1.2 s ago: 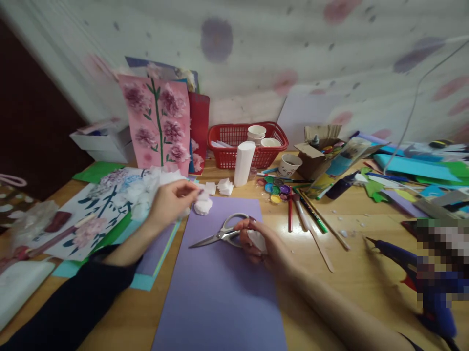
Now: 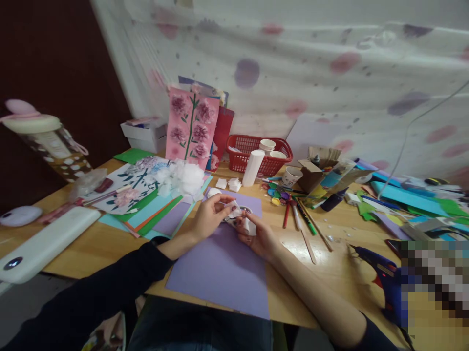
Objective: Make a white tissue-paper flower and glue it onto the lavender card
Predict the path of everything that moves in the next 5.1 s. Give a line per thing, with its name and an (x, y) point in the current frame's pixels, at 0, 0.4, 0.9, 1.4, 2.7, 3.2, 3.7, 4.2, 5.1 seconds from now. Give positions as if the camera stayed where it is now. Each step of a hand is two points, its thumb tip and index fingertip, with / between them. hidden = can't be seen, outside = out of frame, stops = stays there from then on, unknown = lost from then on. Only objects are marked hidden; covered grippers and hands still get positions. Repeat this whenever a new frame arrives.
small stack of white tissue squares: (248, 225) (240, 214) (238, 218) (240, 220) (238, 215) (239, 214) (239, 215) (240, 212) (237, 216)
left hand: (235, 207)/(233, 201) (242, 215)/(235, 213) (240, 223)/(231, 221) (239, 221)/(237, 219) (235, 216)/(237, 215) (233, 215)/(234, 214) (233, 218)/(234, 216) (232, 217)/(231, 216) (232, 214)/(236, 228)

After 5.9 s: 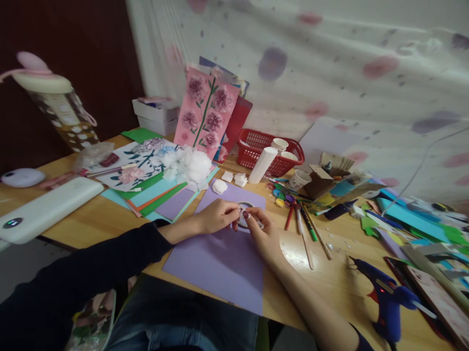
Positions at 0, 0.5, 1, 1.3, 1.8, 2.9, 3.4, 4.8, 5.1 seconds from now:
small stack of white tissue squares: (244, 212) (245, 207) (249, 204) (253, 202) (244, 210) (251, 203) (253, 206) (247, 210) (246, 211)
thin white tissue piece: hidden hidden hidden (236, 197) hidden (236, 199) (195, 164) hidden hidden
left hand: (242, 214)/(238, 225) (239, 203)/(236, 217) (236, 200)/(233, 215) (233, 199)/(231, 212) (241, 219)/(240, 226) (229, 201)/(230, 213) (195, 161)/(195, 162) (248, 213)/(240, 212) (247, 215)/(240, 214)
right hand: (246, 213)/(242, 215) (251, 209)/(248, 212) (257, 206)/(255, 210) (260, 204)/(258, 209) (245, 214)/(245, 217) (258, 205)/(262, 213) (259, 206)/(265, 217) (250, 211)/(246, 216) unknown

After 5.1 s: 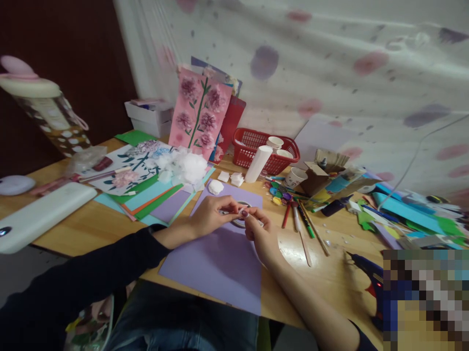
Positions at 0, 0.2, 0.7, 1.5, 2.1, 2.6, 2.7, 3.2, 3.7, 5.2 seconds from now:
small stack of white tissue squares: (242, 211) (241, 209) (240, 206) (238, 205) (240, 210) (250, 224) (250, 224) (244, 223) (249, 215) (239, 209)
left hand: (242, 214)/(236, 214) (242, 219)/(238, 207) (231, 202)/(232, 194) (196, 173)/(206, 167) (238, 205)/(239, 203) (228, 194)/(229, 192) (240, 216)/(242, 209) (237, 207)/(232, 206) (239, 212)/(236, 200) (238, 214)/(230, 202)

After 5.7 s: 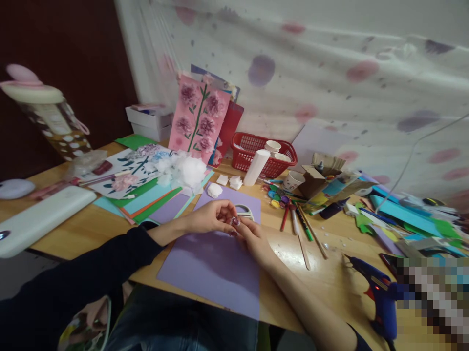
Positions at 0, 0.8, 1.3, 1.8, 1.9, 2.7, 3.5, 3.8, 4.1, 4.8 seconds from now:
small stack of white tissue squares: (236, 220) (235, 221) (235, 221) (235, 221) (235, 221) (236, 219) (238, 213) (238, 213) (239, 213) (243, 209)
left hand: (238, 234)/(235, 218) (233, 224)/(236, 214) (230, 228)/(238, 209) (231, 227)/(237, 208) (231, 226)/(238, 208) (233, 220)/(231, 211) (231, 216)/(237, 219) (233, 221)/(235, 221) (233, 221)/(235, 222) (222, 196)/(218, 196)
right hand: (233, 220)/(235, 233) (235, 223)/(235, 232) (238, 218)/(242, 229) (238, 221)/(241, 226) (238, 221)/(240, 226) (238, 222)/(240, 227) (243, 217)/(245, 222) (241, 215)/(243, 224) (241, 216)/(242, 225) (248, 217)/(249, 216)

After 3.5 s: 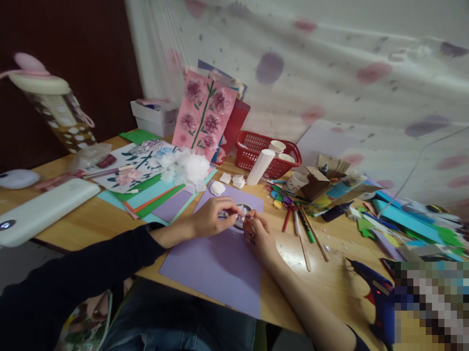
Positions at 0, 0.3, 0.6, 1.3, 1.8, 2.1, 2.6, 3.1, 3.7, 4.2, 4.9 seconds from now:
small stack of white tissue squares: (242, 213) (242, 212) (243, 212) (247, 208) (242, 210) (241, 211) (242, 209) (242, 211) hidden hidden (252, 218)
thin white tissue piece: hidden hidden hidden (232, 193) (236, 203) (235, 203) (231, 190) (233, 191) (239, 208) (234, 210) hidden
left hand: (235, 215)/(240, 218) (236, 220)/(238, 220) (236, 220)/(238, 220) (226, 194)/(222, 195) (232, 214)/(238, 216) (236, 216)/(239, 215) (225, 193)/(226, 194) (226, 194)/(226, 194) (232, 209)/(235, 210) (239, 211)/(233, 206) (225, 191)/(226, 185)
right hand: (247, 216)/(248, 221) (245, 215)/(246, 223) (244, 215)/(245, 224) (252, 217)/(253, 216) (245, 216)/(244, 221) (242, 215)/(240, 223) (249, 212)/(247, 218) (245, 213)/(242, 217) (248, 208)/(243, 208) (239, 219)/(234, 216) (268, 199)/(243, 207)

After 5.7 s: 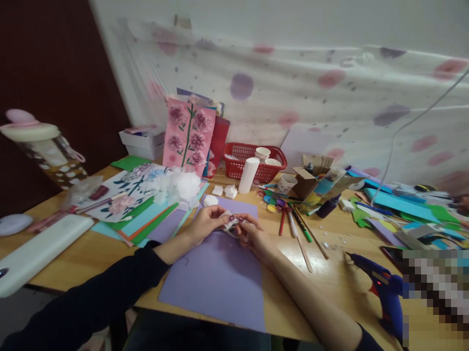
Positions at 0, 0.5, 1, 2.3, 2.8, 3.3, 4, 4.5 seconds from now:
small stack of white tissue squares: (232, 223) (230, 224) (236, 221) (237, 220) (234, 215) (237, 214) (235, 222) (233, 217)
left hand: (234, 217)/(229, 219) (240, 229)/(224, 225) (231, 225)/(222, 222) (231, 224)/(235, 220) (226, 215)/(227, 212) (229, 220)/(227, 206) (231, 222)/(230, 213) (225, 211)/(223, 207)
right hand: (239, 219)/(236, 219) (236, 224)/(238, 228) (242, 219)/(244, 229) (239, 221)/(237, 225) (238, 221)/(238, 225) (238, 222)/(238, 228) (239, 224)/(238, 228) (240, 222)/(242, 227)

